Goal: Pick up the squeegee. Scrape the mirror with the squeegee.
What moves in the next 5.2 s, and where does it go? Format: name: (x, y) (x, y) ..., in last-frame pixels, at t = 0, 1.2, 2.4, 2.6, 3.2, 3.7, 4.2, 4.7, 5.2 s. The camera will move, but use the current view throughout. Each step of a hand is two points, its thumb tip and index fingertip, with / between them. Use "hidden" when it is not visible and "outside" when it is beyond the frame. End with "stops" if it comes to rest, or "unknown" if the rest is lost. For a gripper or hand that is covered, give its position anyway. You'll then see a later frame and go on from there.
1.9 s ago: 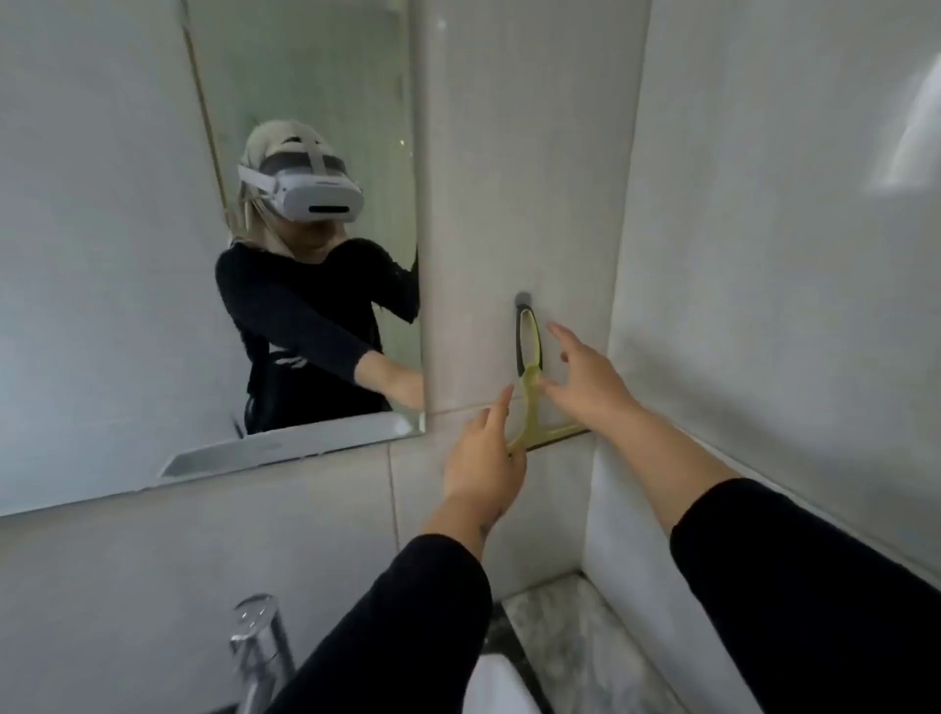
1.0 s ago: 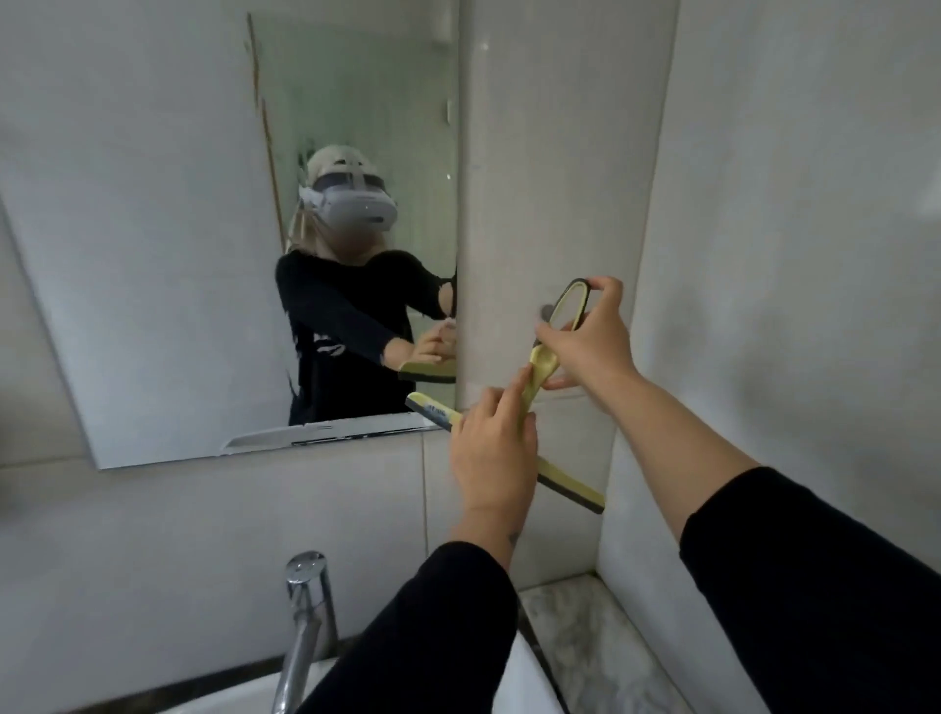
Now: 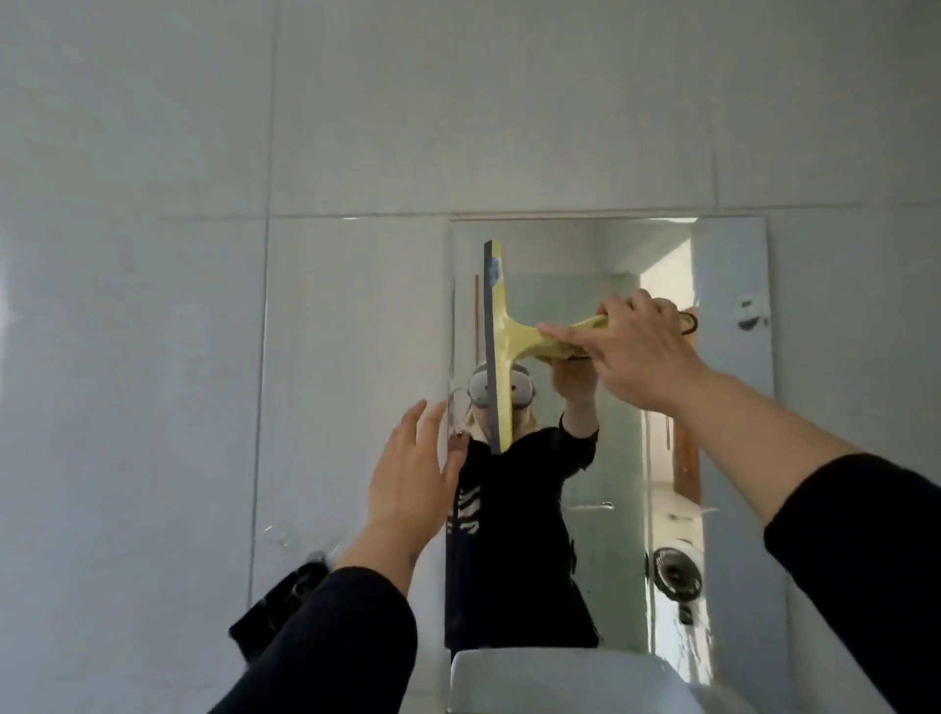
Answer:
yellow squeegee: (529, 342) (486, 309) (593, 316) (597, 316) (619, 313) (710, 307) (750, 304) (758, 354) (735, 393)
left hand: (460, 443)/(441, 395) (486, 488)/(443, 407) (486, 491)/(443, 409) (490, 485)/(443, 410) (612, 494)/(546, 423) (614, 494)/(548, 423) (614, 495)/(547, 424) (615, 495)/(547, 426) (602, 488)/(545, 420)
right hand: (582, 334)/(537, 307) (516, 307)/(483, 279) (644, 319)/(595, 289) (644, 318)/(596, 291) (633, 307)/(604, 290) (748, 302)/(701, 282) (791, 303)/(742, 283) (771, 366)/(756, 362) (746, 418)/(731, 427)

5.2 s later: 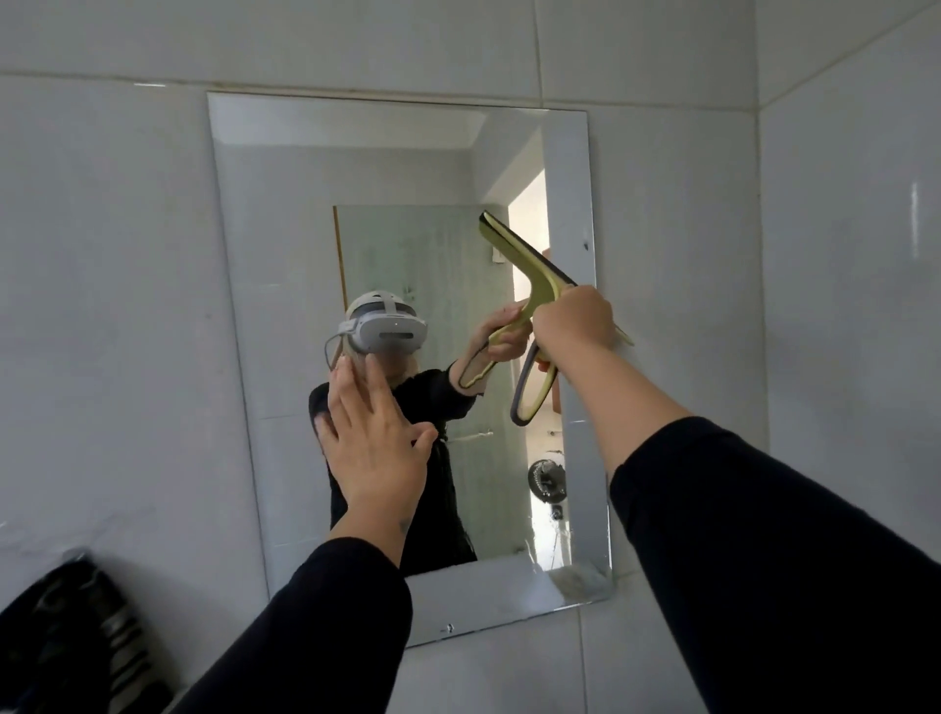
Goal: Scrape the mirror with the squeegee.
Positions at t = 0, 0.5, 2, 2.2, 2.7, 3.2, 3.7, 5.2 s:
yellow squeegee: (548, 297) (492, 326) (329, 369) (310, 391) (345, 384) (288, 390) (350, 391) (523, 378)
left hand: (432, 416)/(361, 350) (360, 460)/(256, 397) (326, 493)/(224, 435) (301, 490)/(223, 436) (315, 526)/(205, 472) (314, 528)/(203, 473) (319, 517)/(208, 468) (452, 438)/(435, 348)
right hand: (563, 324)/(545, 335) (499, 340)/(486, 349) (326, 377)/(346, 344) (306, 403)/(318, 365) (369, 401)/(321, 359) (320, 394)/(260, 369) (365, 395)/(320, 378) (547, 376)/(498, 367)

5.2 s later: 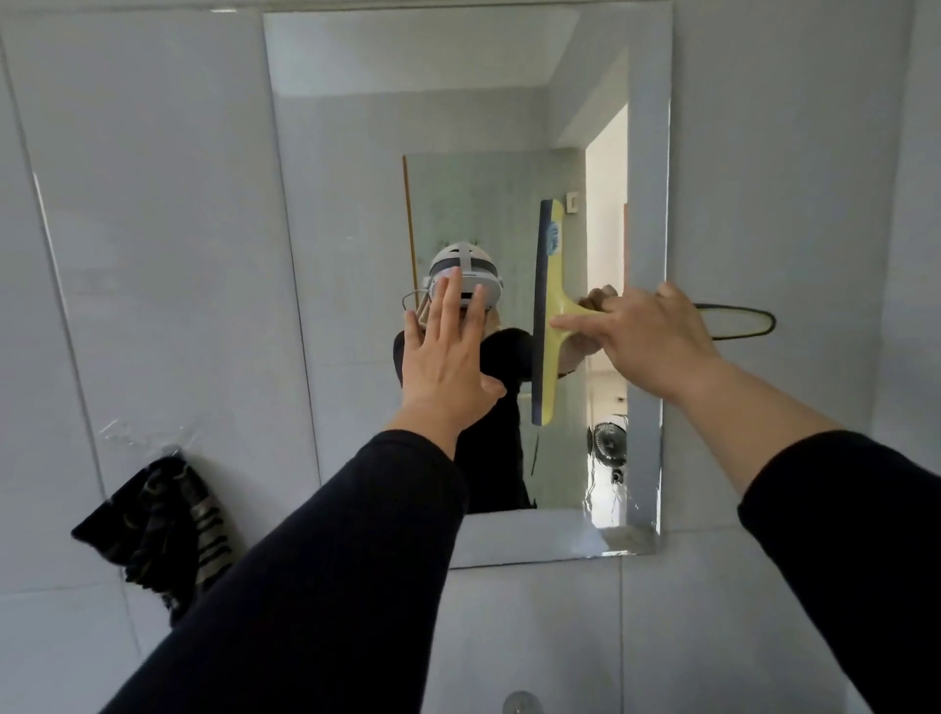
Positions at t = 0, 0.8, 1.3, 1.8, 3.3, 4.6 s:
yellow squeegee: (573, 315) (650, 389) (673, 387) (586, 419) (419, 448) (347, 487)
left hand: (496, 375)/(482, 281) (496, 384)/(476, 282) (487, 379)/(468, 281) (462, 372)/(436, 275) (339, 453)/(276, 364) (316, 492)/(279, 400)
right hand: (600, 313)/(546, 302) (655, 399)/(638, 367) (692, 416)/(693, 373) (586, 434)/(613, 404) (414, 461)/(435, 411) (364, 502)/(317, 484)

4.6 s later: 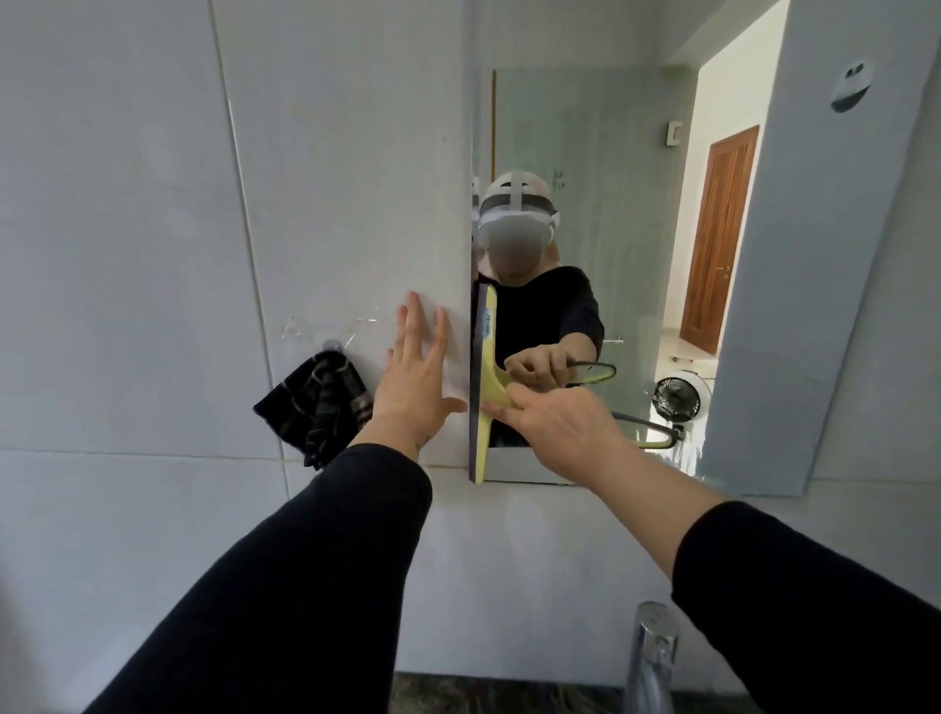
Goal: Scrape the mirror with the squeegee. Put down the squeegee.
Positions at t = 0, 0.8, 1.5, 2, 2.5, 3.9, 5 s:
yellow squeegee: (507, 395) (680, 421) (757, 430) (878, 458) (905, 477) (914, 501) outside
left hand: (463, 399)/(437, 304) (567, 409)/(492, 322) (615, 408)/(622, 312) (617, 412)/(621, 315) (767, 447)/(778, 353) (825, 482)/(709, 413) (887, 523)/(890, 490)
right hand: (525, 410)/(477, 389) (700, 423)/(636, 415) (790, 426)/(713, 419) (898, 458)/(817, 440) (938, 476)/(835, 454) outside outside

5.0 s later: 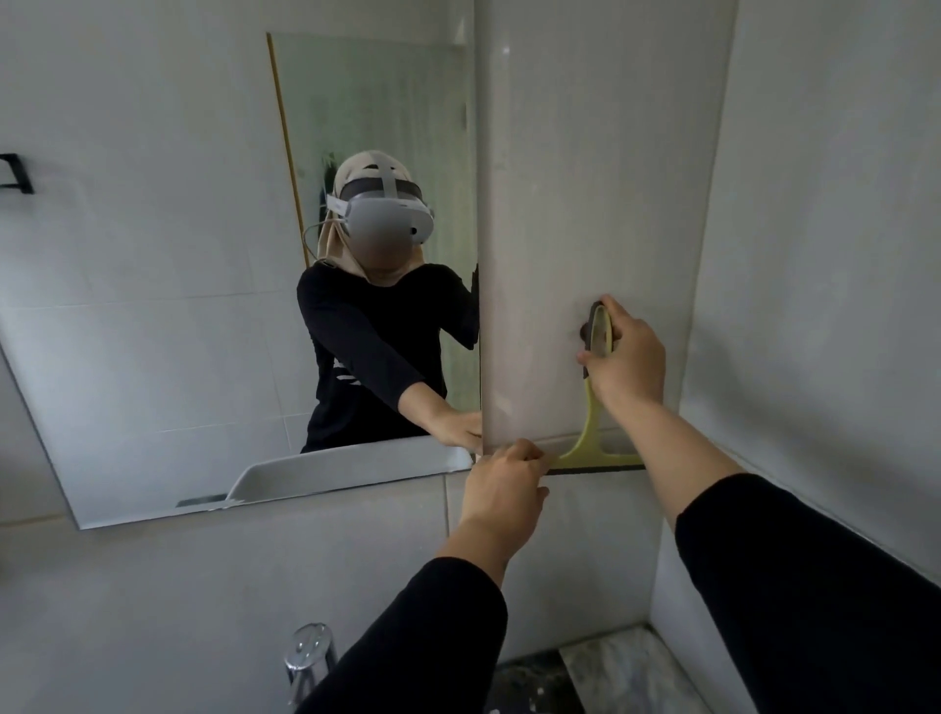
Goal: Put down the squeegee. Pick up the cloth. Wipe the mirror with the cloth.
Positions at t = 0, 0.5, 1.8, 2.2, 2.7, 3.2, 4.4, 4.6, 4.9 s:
yellow squeegee: (591, 421) (588, 448) hidden hidden hidden hidden hidden hidden hidden
left hand: (545, 479)/(553, 445) (552, 519)/(552, 469) outside outside outside outside (71, 293)/outside (69, 292)/outside (67, 173)/outside
right hand: (583, 351)/(608, 295) (572, 383)/(598, 328) outside outside outside outside outside outside outside

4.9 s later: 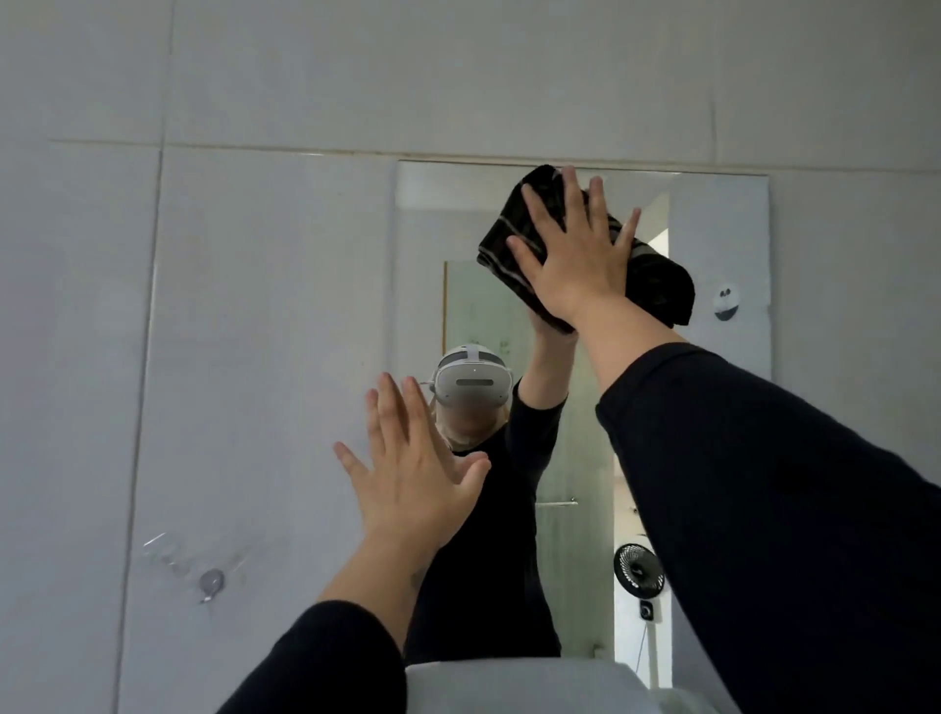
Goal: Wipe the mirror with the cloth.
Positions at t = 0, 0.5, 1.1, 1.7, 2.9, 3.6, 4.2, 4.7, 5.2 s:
black striped cloth: (579, 255) (742, 274) (618, 381) (467, 459) (756, 610) (539, 639) (538, 708) outside outside
left hand: (485, 446)/(398, 374) (497, 449)/(405, 371) (452, 454)/(376, 378) (397, 567)/(338, 472) (493, 570)/(405, 496) (394, 674)/(359, 586) outside/(397, 638) outside/(613, 652) (656, 670)/(651, 611)
right hand: (514, 236)/(532, 184) (695, 243)/(718, 200) (553, 360)/(570, 308) (382, 481)/(392, 412) (689, 586)/(705, 531) (463, 641)/(465, 575) outside/(443, 676) (687, 709)/(693, 644) (699, 686)/(674, 617)

